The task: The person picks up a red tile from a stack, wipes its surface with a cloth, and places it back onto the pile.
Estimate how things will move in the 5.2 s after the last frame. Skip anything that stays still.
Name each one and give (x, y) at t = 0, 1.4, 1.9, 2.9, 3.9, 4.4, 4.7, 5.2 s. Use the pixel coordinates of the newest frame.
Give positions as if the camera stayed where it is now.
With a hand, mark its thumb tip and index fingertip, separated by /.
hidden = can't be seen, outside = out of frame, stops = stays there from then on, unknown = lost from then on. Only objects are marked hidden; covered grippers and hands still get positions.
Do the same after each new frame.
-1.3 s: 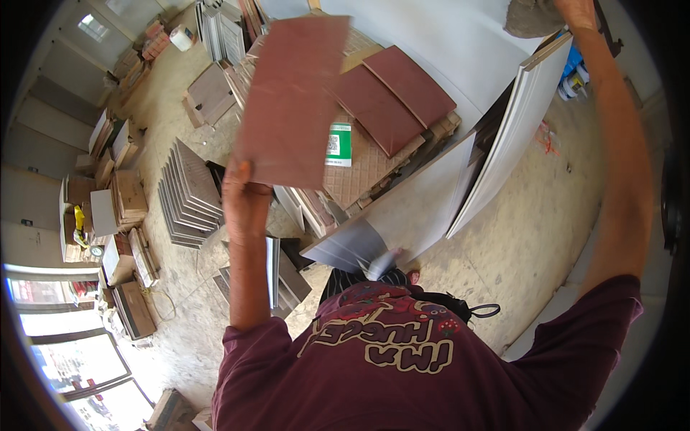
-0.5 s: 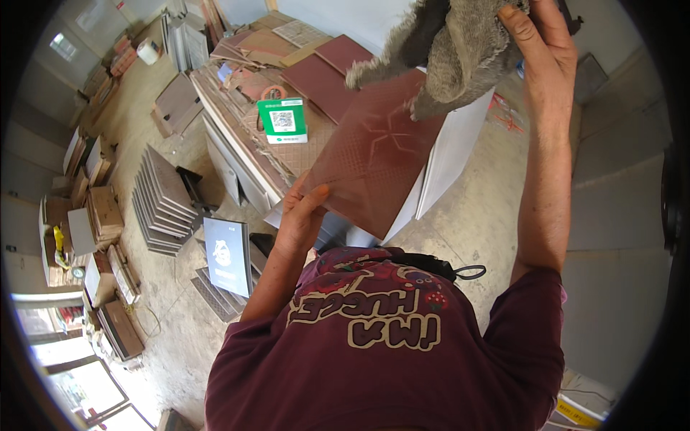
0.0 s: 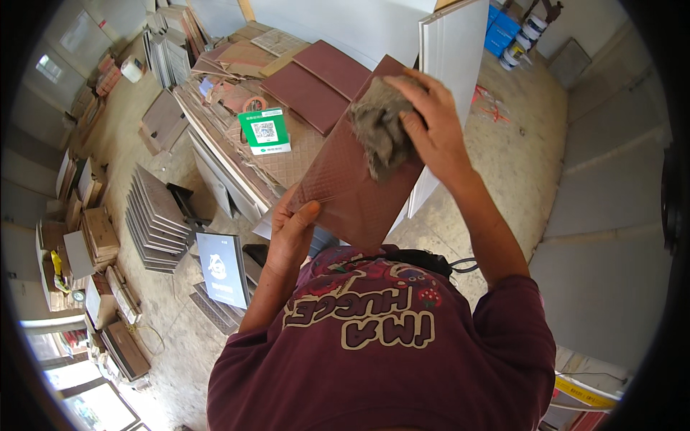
red embossed tile: (358, 167) (357, 118) (335, 107) (318, 148) (277, 127) (286, 127) stops
gray-brown cloth rag: (382, 124) (365, 171) (381, 153) (388, 171) (366, 158) (368, 173) (383, 144) (391, 170)
left hand: (315, 204)/(320, 176) (302, 191)/(306, 167) (301, 193)/(299, 167) (285, 141)/(300, 129) (256, 147)/(258, 125) (263, 154)/(258, 133) (268, 157)/(272, 137) (257, 150)/(260, 130)
right hand: (410, 114)/(393, 85) (360, 207)/(342, 173) (370, 146)/(407, 105) (374, 165)/(376, 127) (367, 203)/(354, 165) (381, 173)/(387, 122) (391, 151)/(407, 100) (398, 153)/(385, 143)

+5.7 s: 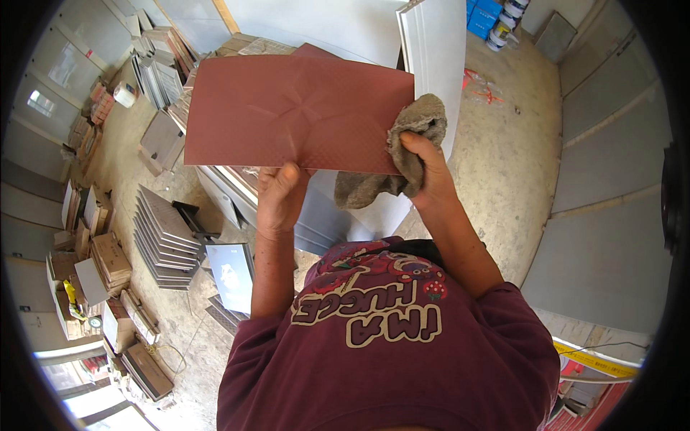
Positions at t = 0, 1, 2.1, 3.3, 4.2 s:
red embossed tile: (299, 113) (328, 154) (324, 135) (332, 169) (321, 166)
gray-brown cloth rag: (408, 145) (446, 111) (369, 139) (353, 141) (367, 134)
left hand: (285, 164)/(287, 124) (256, 185)/(268, 164) (280, 177)/(285, 157) (307, 190)/(310, 170) (290, 192)/(293, 172)
right hand: (405, 136)/(401, 122) (438, 98)/(441, 91) (345, 188)/(336, 146) (372, 117)/(393, 74) (380, 136)/(380, 112)

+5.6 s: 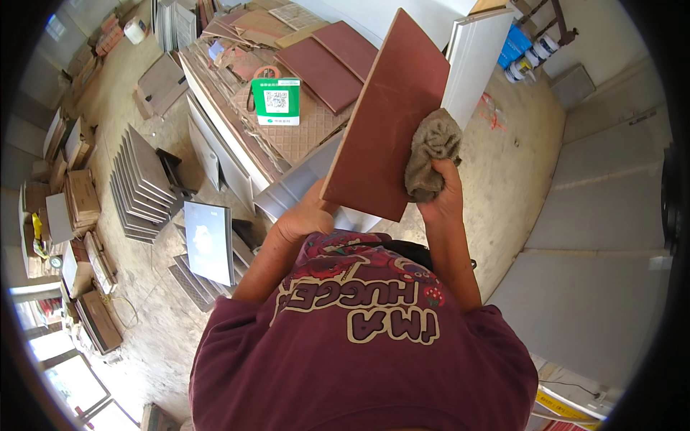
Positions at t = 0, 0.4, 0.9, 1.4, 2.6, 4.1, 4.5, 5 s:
red embossed tile: (386, 121) (383, 127) (375, 119) (350, 49) (323, 73) stops
gray-brown cloth rag: (431, 153) (433, 155) (448, 148) (490, 172) (498, 181) (490, 173) stops
left hand: (330, 211)/(359, 154) (351, 140)/(367, 137) (355, 125)/(365, 117) (336, 45)/(340, 46) (323, 73)/(319, 78) (326, 81)/(317, 87) (334, 88)/(302, 85) (352, 100)/(330, 73)
right hand: (435, 159)/(429, 139) (434, 165)/(430, 141) (448, 150)/(452, 134) (495, 175)/(501, 161) (500, 184)/(505, 172) (493, 175)/(497, 164) stops

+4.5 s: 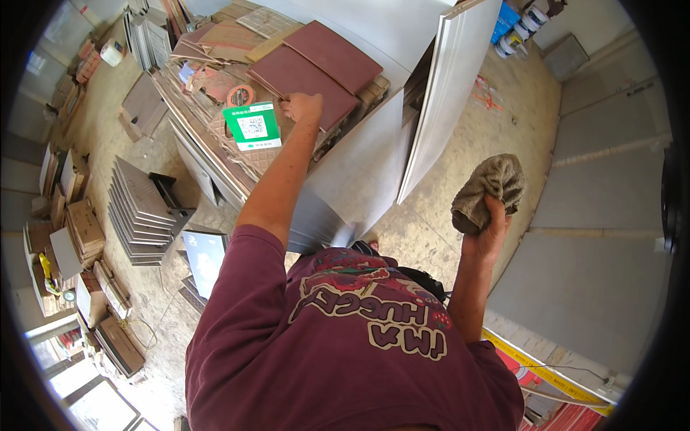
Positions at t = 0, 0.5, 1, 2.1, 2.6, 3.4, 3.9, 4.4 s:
red embossed tile: (303, 86) (303, 85) (302, 83) (298, 72) stops
gray-brown cloth rag: (488, 192) (488, 192) (485, 194) (398, 136) (304, 116) (297, 39) (317, 59) (372, 95)
left hand: (315, 98)/(281, 99) (336, 109)/(309, 83) (340, 121)/(328, 93) (370, 132)/(374, 112) (285, 113)/(290, 99) (289, 31)/(279, 26) (322, 65)/(328, 47) (370, 97)/(379, 85)
right hand: (491, 197)/(495, 179) (490, 196)/(494, 180) (488, 199)/(490, 183) (390, 148)/(402, 123) outside outside unknown

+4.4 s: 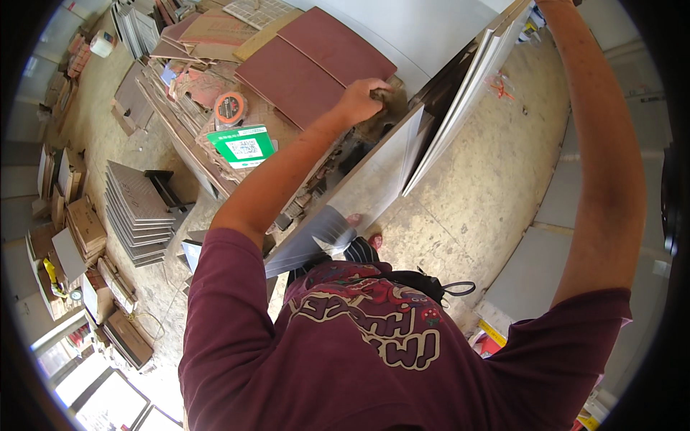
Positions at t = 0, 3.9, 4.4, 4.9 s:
gray-brown cloth rag: (383, 102) (349, 85) (389, 147) (386, 143)
left hand: (381, 105)/(392, 91) (353, 67)/(347, 59) (396, 164)/(393, 126) (393, 156)/(377, 108)

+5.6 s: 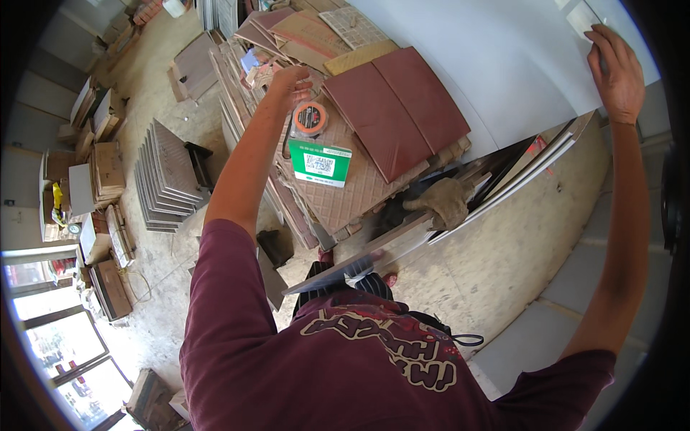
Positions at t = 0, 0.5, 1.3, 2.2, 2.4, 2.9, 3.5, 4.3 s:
red tile: (267, 28) (267, 28) (267, 28) (267, 28) (266, 30) (273, 43) (272, 45) (271, 55)
left hand: (305, 68)/(306, 69) (315, 61)/(314, 62) (306, 68)/(307, 62) (306, 58)/(303, 69) (299, 59)/(295, 67) (270, 62)/(260, 69) (266, 64)/(266, 73) (261, 74)/(248, 74)
right hand: (601, 46)/(596, 33) (606, 52)/(598, 36) (610, 56)/(600, 39) stops

